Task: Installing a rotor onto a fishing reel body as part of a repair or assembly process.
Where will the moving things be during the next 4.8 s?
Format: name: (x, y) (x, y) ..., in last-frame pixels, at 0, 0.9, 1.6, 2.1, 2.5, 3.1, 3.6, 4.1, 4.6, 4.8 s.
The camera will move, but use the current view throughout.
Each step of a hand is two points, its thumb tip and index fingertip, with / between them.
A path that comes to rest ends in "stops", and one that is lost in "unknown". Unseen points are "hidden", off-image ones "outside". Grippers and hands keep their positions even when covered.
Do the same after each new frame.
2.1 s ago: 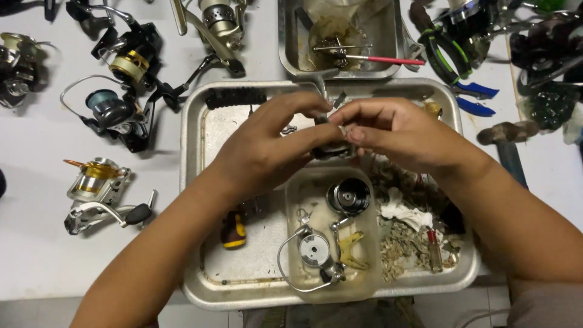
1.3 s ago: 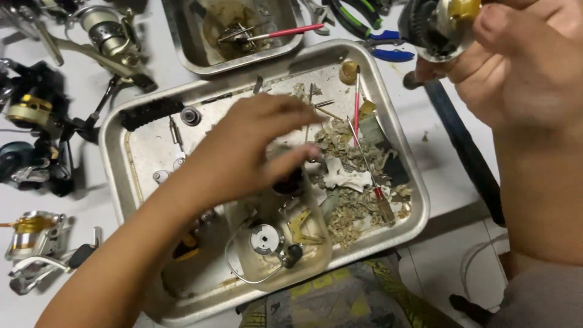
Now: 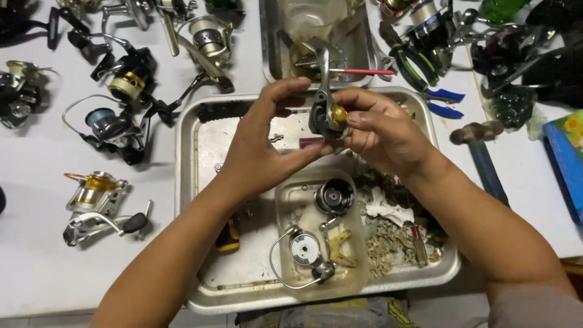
open fishing reel body with yellow cap: (328, 117) (314, 139) (316, 139) (319, 137) (315, 134) (319, 137) (312, 130) (313, 131) stops
left hand: (330, 152)/(308, 83) (325, 170)/(314, 105) (319, 167)/(311, 105) (310, 160)/(302, 100) (310, 157)/(302, 110) (316, 161)/(311, 119) (311, 145)/(304, 116) (309, 145)/(305, 114) (311, 152)/(309, 118) (311, 152)/(308, 118)
right hand: (350, 119)/(333, 101) (336, 144)/(322, 126) (335, 140)/(326, 122) (337, 135)/(325, 118) (334, 134)/(316, 115) (334, 132)/(325, 119) (337, 118)/(324, 113) (339, 131)/(334, 137) (341, 132)/(335, 139) (339, 137)/(334, 133)

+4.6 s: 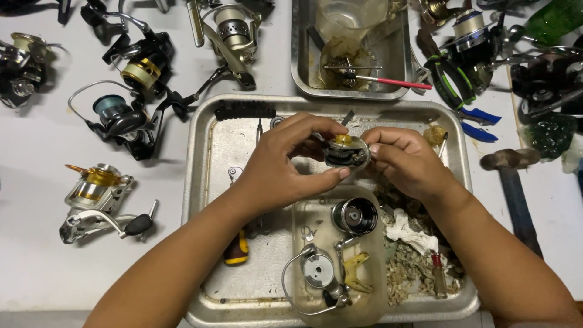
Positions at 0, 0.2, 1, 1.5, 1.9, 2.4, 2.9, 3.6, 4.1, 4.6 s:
open fishing reel body with yellow cap: (346, 152) (345, 151) (344, 150) (346, 153) (344, 153) (344, 153) (340, 148) (334, 142) stops
left hand: (344, 173)/(345, 135) (344, 173)/(344, 134) (342, 172)/(341, 133) (343, 174)/(344, 137) (342, 176)/(343, 137) (343, 174)/(344, 136) (342, 167)/(339, 133) (336, 155)/(330, 132) stops
right hand: (372, 150)/(363, 156) (370, 155)/(364, 150) (372, 149)/(364, 154) (372, 157)/(366, 152) (370, 157)/(365, 153) (369, 155)/(362, 150) (363, 157)/(360, 147) (362, 149)/(355, 157) (360, 151)/(352, 158) (357, 157)/(349, 154)

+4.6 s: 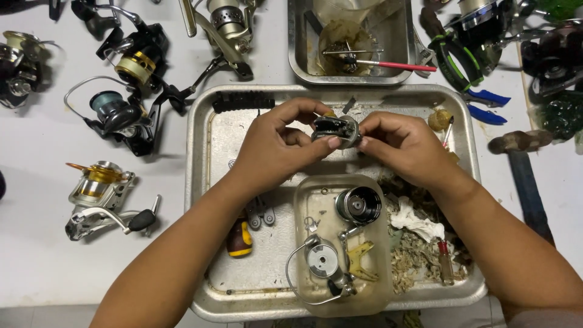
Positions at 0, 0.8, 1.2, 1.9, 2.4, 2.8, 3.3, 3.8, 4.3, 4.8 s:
open fishing reel body with yellow cap: (335, 130) (343, 140) (344, 141) (344, 143) (343, 143) (343, 145) (346, 146) (345, 147) (345, 151) (346, 154)
left hand: (337, 144)/(331, 120) (341, 161)/(341, 124) (343, 164)/(342, 124) (342, 166)/(343, 125) (343, 165)/(343, 123) (342, 166)/(345, 125) (342, 168)/(346, 127) (341, 168)/(345, 128) (334, 173)/(349, 137) (330, 173)/(350, 144)
right hand: (359, 145)/(352, 142) (369, 137)/(364, 143) (371, 135)/(363, 145) (371, 137)/(362, 148) (368, 142)/(362, 143) (369, 141)/(365, 145) (370, 137)/(365, 147) (371, 138)/(363, 147) (371, 144)/(363, 143) (373, 142)/(365, 141)

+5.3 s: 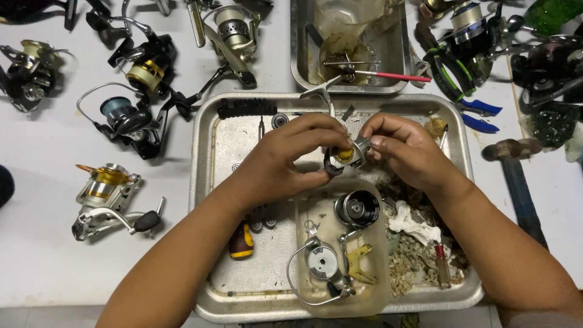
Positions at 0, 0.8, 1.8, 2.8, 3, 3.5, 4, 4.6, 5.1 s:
open fishing reel body with yellow cap: (344, 156) (343, 153) (338, 148) stops
left hand: (329, 172)/(349, 147) (330, 173)/(344, 143) (336, 169)/(334, 133) stops
right hand: (372, 141)/(363, 141) (369, 136)/(363, 143) (365, 139)/(362, 155) (365, 146)/(361, 152) (366, 147)/(364, 151) (366, 153)/(363, 161) (363, 153)/(366, 151) stops

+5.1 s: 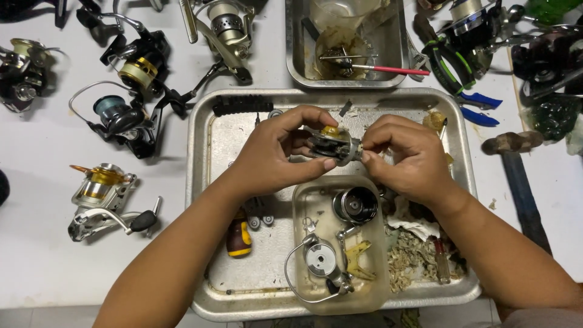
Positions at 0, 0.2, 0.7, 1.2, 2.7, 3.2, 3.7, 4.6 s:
right hand: (360, 154)/(364, 152) (359, 155)/(365, 146) (360, 151)/(360, 146) (361, 151)/(365, 147) (364, 150)/(363, 149) (366, 141)/(364, 159) stops

